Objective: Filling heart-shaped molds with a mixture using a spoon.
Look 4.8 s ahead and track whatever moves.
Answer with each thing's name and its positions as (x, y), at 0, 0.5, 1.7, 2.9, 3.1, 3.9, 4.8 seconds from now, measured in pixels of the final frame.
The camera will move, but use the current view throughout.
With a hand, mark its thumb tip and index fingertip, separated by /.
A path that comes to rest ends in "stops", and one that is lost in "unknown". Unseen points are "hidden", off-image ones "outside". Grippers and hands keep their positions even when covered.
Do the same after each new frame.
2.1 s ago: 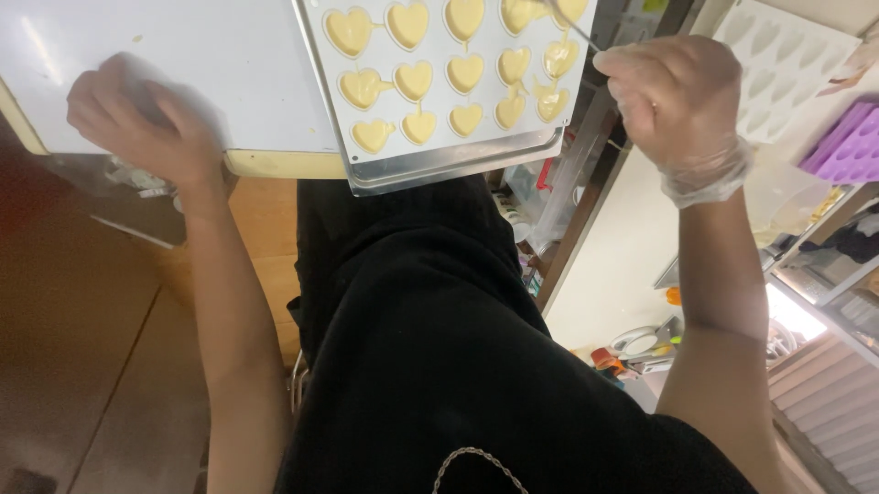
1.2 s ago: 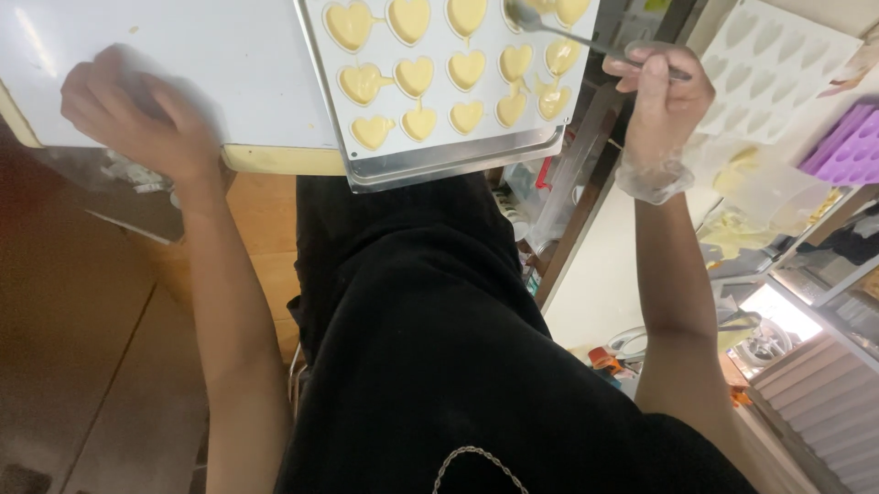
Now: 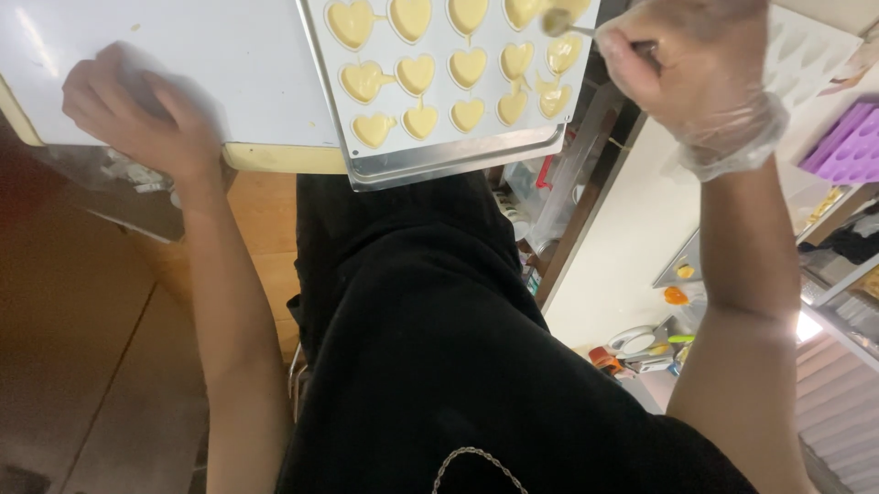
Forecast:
long metal spoon: (591, 33) (586, 15) (555, 27) (526, 37) (545, 40) (514, 32) (495, 18)
right hand: (607, 34)/(619, 52) (651, 33)/(620, 49) (610, 48)/(595, 43) (564, 28)/(563, 50) (579, 19)/(577, 45) (572, 39)/(558, 46) (526, 19)/(528, 34)

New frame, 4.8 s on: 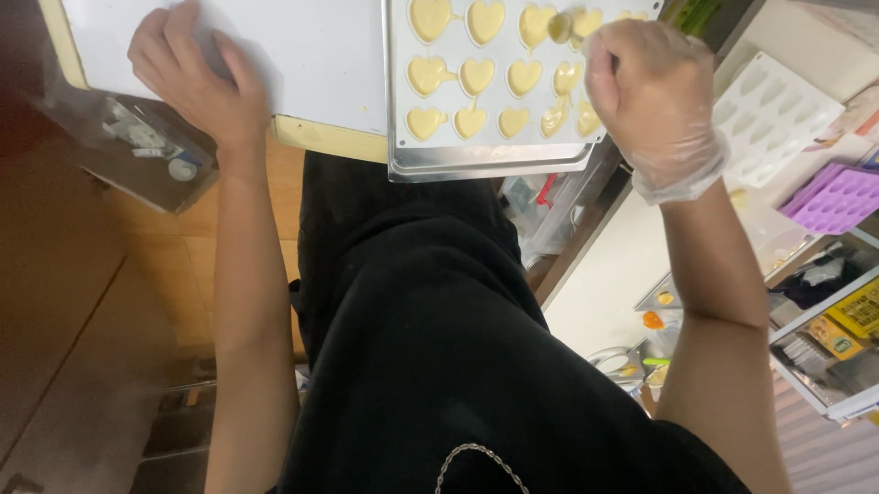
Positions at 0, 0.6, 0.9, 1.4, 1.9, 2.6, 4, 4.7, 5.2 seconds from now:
long metal spoon: (582, 41) (558, 52) (541, 44) (531, 43) (558, 65) (545, 41) (506, 29) (501, 55) (519, 45)
right hand: (611, 48)/(610, 62) (604, 72)/(593, 70) (577, 80)/(571, 78) (567, 75)/(556, 77) (602, 87)/(595, 81) (586, 45)/(580, 58) (546, 66)/(533, 63) (536, 77)/(538, 71) (565, 47)/(558, 57)

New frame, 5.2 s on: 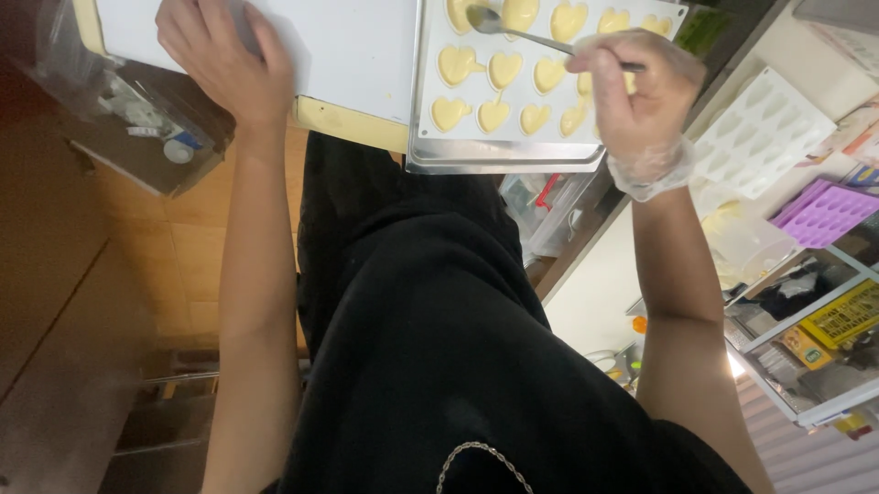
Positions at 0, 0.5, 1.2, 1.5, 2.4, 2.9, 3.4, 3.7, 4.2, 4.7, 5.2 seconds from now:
long metal spoon: (552, 44) (556, 46) (556, 70) (522, 95) (506, 80) (523, 77) (515, 94) (490, 115) (498, 112) (505, 113) (524, 104)
right hand: (598, 49)/(590, 59) (598, 50)/(594, 62) (601, 67)/(589, 85) (574, 111)/(561, 112) (540, 107)/(533, 101) (563, 106)/(556, 103) (566, 120)/(550, 119) (526, 134)/(514, 131) (521, 132)/(520, 135) (549, 126)/(534, 129) (585, 112)/(564, 117)

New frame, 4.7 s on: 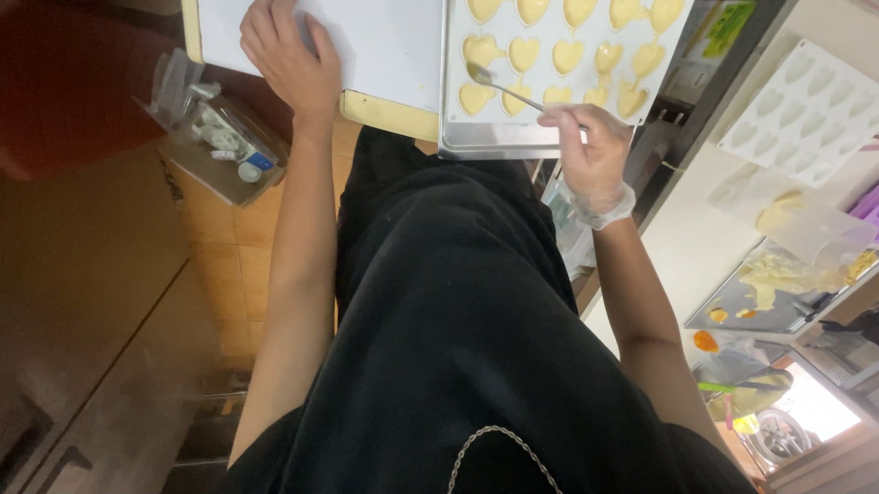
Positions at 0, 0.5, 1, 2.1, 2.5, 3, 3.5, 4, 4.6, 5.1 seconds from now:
long metal spoon: (525, 100) (545, 99) (513, 113) (555, 110) (523, 131) (527, 127) (534, 138) (577, 68) (595, 58) (602, 89)
left hand: (308, 18)/outside (309, 17)/outside (313, 17)/(291, 1) (314, 14)/(293, 8) (312, 14)/(291, 10) (311, 12)/(289, 6) (309, 11)/outside (310, 8)/outside stops
right hand: (564, 108)/(552, 113) (600, 102)/(581, 109) (536, 140)/(530, 126) (601, 133)/(594, 130) (556, 153)/(547, 151) (554, 144)/(548, 143) (563, 149)/(562, 151) (627, 92)/(610, 89) (642, 82)/(624, 79) (649, 114)/(643, 104)

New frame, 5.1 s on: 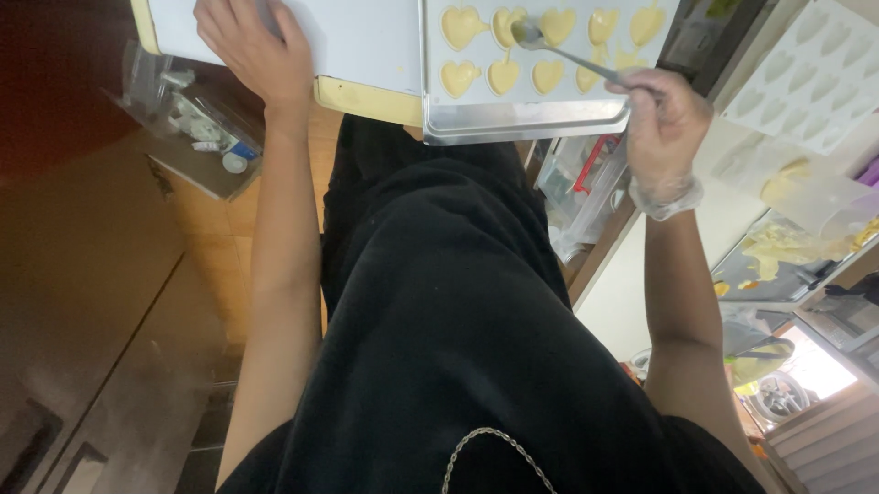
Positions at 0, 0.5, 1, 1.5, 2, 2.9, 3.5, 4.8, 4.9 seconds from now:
long metal spoon: (586, 63) (584, 67) (619, 59) (642, 40) (598, 28) (610, 57) (602, 64) (592, 31) (629, 23)
right hand: (638, 86)/(632, 75) (641, 76)/(625, 73) (669, 76)/(664, 80) (699, 54)/(688, 39) (632, 64)/(619, 56) (641, 75)/(638, 69) (631, 72)/(631, 82) (595, 34)/(611, 41) (640, 26)/(651, 37)

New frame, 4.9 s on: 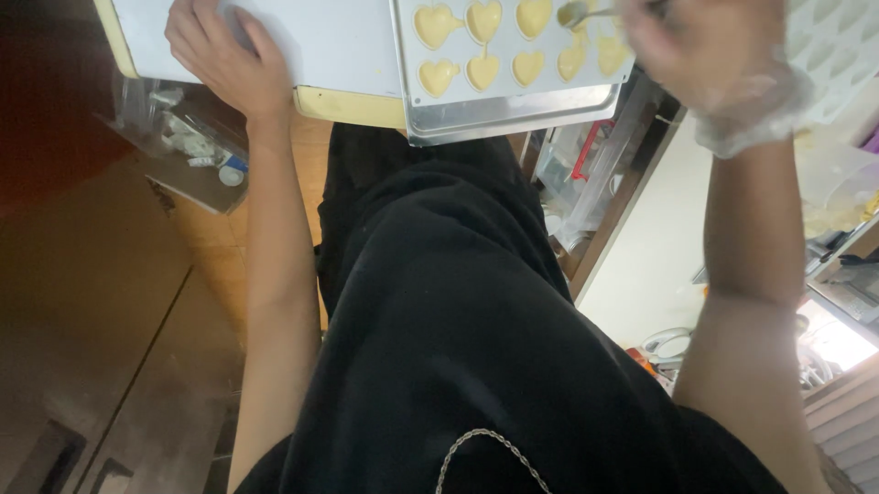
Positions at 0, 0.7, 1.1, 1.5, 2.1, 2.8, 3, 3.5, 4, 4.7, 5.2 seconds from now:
long metal spoon: (610, 12) (644, 19) (676, 18) (647, 57) (653, 39) (652, 29) (642, 25) (701, 25) (652, 47) (656, 59) (650, 75)
left hand: (238, 13)/outside (230, 8)/outside (229, 5)/outside (230, 4)/outside (229, 3)/outside (231, 1)/outside outside outside outside outside outside
right hand: (622, 15)/(634, 25) (675, 60)/(664, 54) (701, 54)/(688, 47) (700, 68)/(690, 66) (711, 39)/(692, 46) (673, 47)/(673, 59) (662, 43)/(661, 52) (745, 53)/(733, 49) (681, 81)/(663, 81) (674, 85)/(661, 84) (664, 90)/(666, 86)

